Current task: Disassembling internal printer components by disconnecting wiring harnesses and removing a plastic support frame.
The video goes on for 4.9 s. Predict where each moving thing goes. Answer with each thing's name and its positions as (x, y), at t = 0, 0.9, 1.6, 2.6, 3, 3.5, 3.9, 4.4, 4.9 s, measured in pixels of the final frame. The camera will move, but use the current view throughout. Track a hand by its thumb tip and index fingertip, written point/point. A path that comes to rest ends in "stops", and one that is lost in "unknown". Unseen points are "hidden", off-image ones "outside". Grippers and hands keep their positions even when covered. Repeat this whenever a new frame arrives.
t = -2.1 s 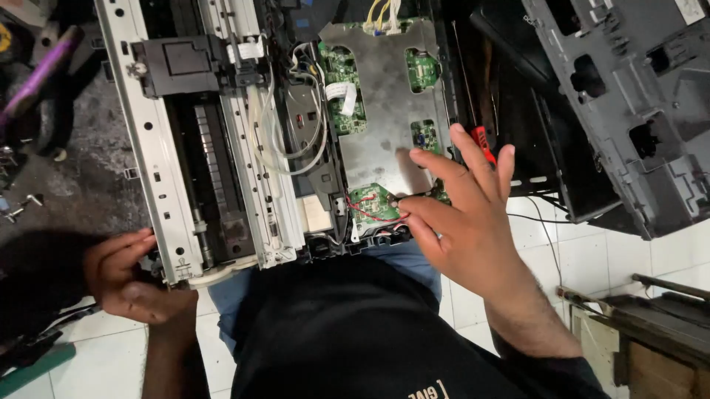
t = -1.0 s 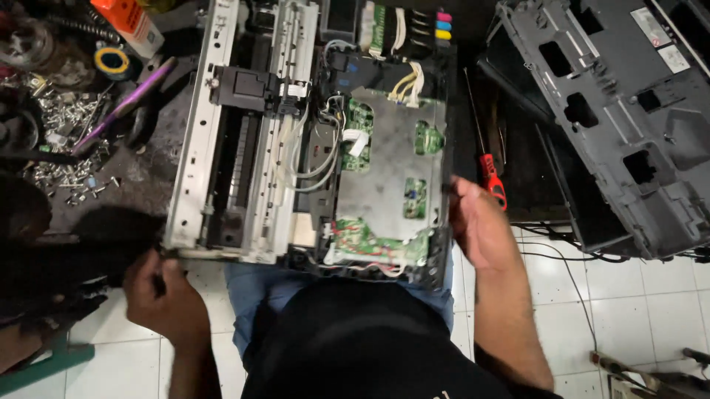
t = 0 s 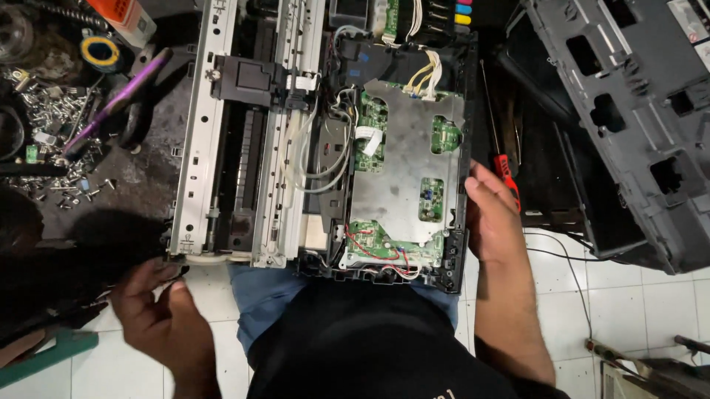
left hand: (175, 288)/(155, 265) (264, 281)/(270, 280) (265, 280)/(267, 278) (252, 294)/(255, 291) (350, 268)/(344, 223) (415, 272)/(360, 195) (421, 272)/(358, 191) stops
right hand: (469, 182)/(462, 155) (460, 151)/(462, 146) (368, 161)/(372, 155) (374, 161)/(371, 152) (372, 157)/(366, 149) (369, 165)/(365, 154) (374, 154)/(373, 159) (371, 167)/(369, 152) (376, 165)/(361, 147)

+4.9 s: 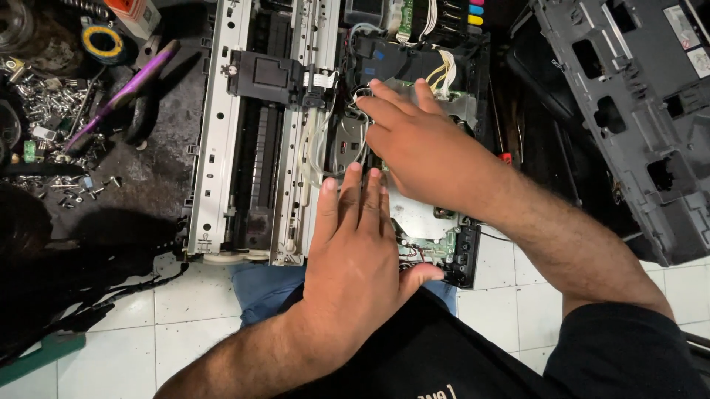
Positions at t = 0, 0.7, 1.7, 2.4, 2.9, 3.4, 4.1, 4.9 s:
open printer chassis: (339, 127) (339, 127) (331, 132) (330, 172) (329, 174) (357, 141) (337, 121) (337, 121)
left hand: (447, 270)/(380, 185) (425, 263)/(386, 190) (291, 298)/(278, 268) (248, 276)/(241, 244) (177, 221)/(199, 206) (200, 133)/(222, 135) (157, 170)/(149, 142) (234, 284)/(213, 262)
right hand: (393, 162)/(378, 145) (509, 182)/(511, 159) (471, 187)/(456, 160) (495, 245)/(450, 229) (487, 301)/(428, 268) (481, 281)/(418, 277) (458, 315)/(409, 283) (455, 192)/(457, 174)

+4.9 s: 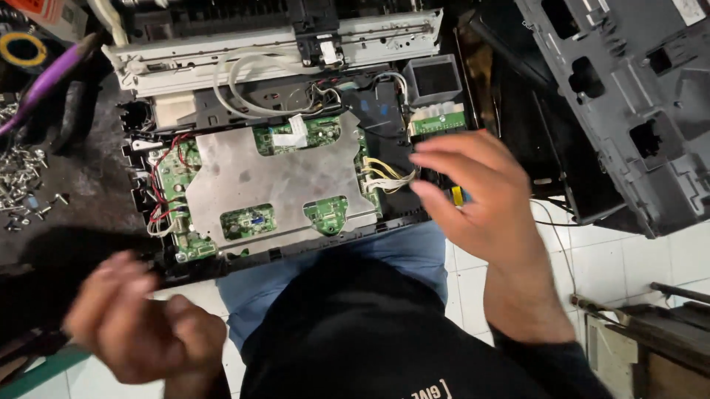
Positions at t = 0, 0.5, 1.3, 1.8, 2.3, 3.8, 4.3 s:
yellow and white wire harness: (388, 176) (364, 171) (368, 182) (370, 179) (368, 179) (368, 179) (358, 184)
left hand: (170, 300)/(144, 279) (408, 257)/(368, 180) (349, 223)/(368, 197) (351, 220)/(367, 193) (350, 220)/(365, 191) (335, 236)/(357, 190) (342, 248)/(356, 191)
right hand: (413, 177)/(413, 157) (372, 162)/(377, 166) (373, 158)/(375, 168) (370, 155)/(378, 166) (371, 153)/(378, 166) (362, 180)/(352, 168) (370, 168)/(363, 171)

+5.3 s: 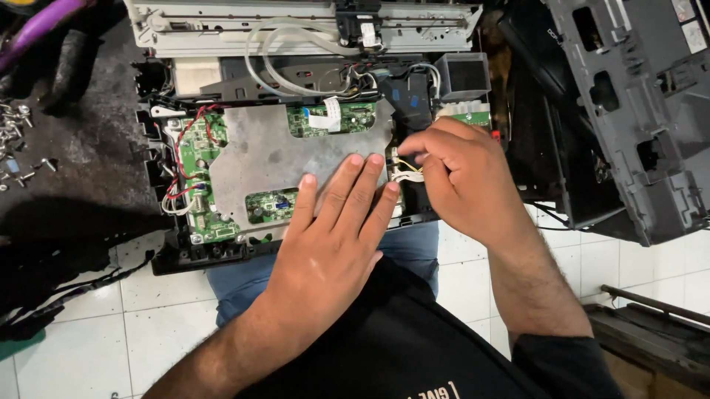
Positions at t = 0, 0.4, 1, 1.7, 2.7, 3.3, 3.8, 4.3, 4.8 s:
yellow and white wire harness: (408, 170) (421, 168) (417, 167) (414, 166) (404, 174) (417, 170) (424, 168) (414, 174) (413, 173)
left hand: (373, 254)/(395, 183) (373, 253)/(395, 183) (374, 254)/(395, 182) (373, 253)/(397, 184) (375, 248)/(396, 186) (376, 233)/(387, 182) (370, 217)/(382, 182) stops
right hand: (434, 152)/(404, 151) (404, 161)/(404, 165) (404, 157)/(410, 169) (404, 162)/(402, 164) (407, 176)/(407, 176) (408, 178)/(404, 158) (408, 166)/(407, 155) (416, 173)/(415, 179) (416, 174)/(414, 182)

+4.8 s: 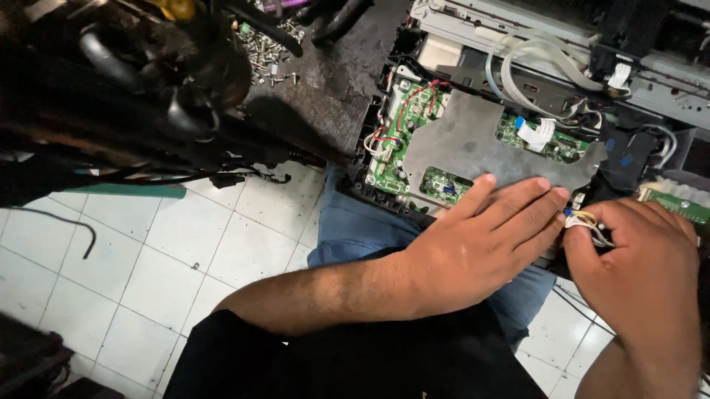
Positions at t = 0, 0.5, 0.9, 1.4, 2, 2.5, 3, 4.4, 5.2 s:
yellow and white wire harness: (586, 224) (587, 223) (586, 224) (600, 223) (631, 209) (597, 224) (586, 209) stops
black-handled scissors: hidden hidden hidden hidden hidden hidden hidden (596, 146) (569, 236)
left hand: (530, 240)/(559, 215) (532, 240)/(563, 215) (536, 241)/(564, 213) (512, 265)/(568, 216) (509, 278)/(572, 215) (505, 281)/(570, 218) (451, 202)/(466, 160) (423, 212)/(434, 156) (524, 182)/(525, 184)
right hand: (589, 227)/(581, 234) (584, 224)/(576, 230) (590, 223)/(585, 237) (602, 224)/(607, 217) (629, 216)/(657, 184) (594, 242)/(626, 200) (587, 231)/(623, 182) outside (624, 334)/(612, 252)

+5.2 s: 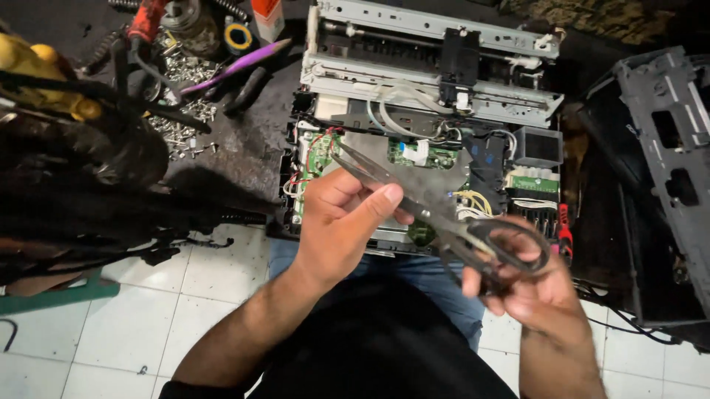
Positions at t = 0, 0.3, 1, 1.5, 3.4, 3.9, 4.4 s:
black-handled scissors: (446, 225) (426, 253) (450, 216) (248, 96) (272, 97) stops
left hand: (398, 192)/(402, 193) (418, 214)/(408, 226) (431, 265)/(436, 210) (267, 150)/(258, 143) (250, 171)/(250, 156) (248, 149)/(260, 149) (303, 197)/(293, 155)
right hand: (510, 290)/(485, 230) (517, 282)/(433, 263) (493, 289)/(433, 223) (465, 269)/(444, 214) unknown

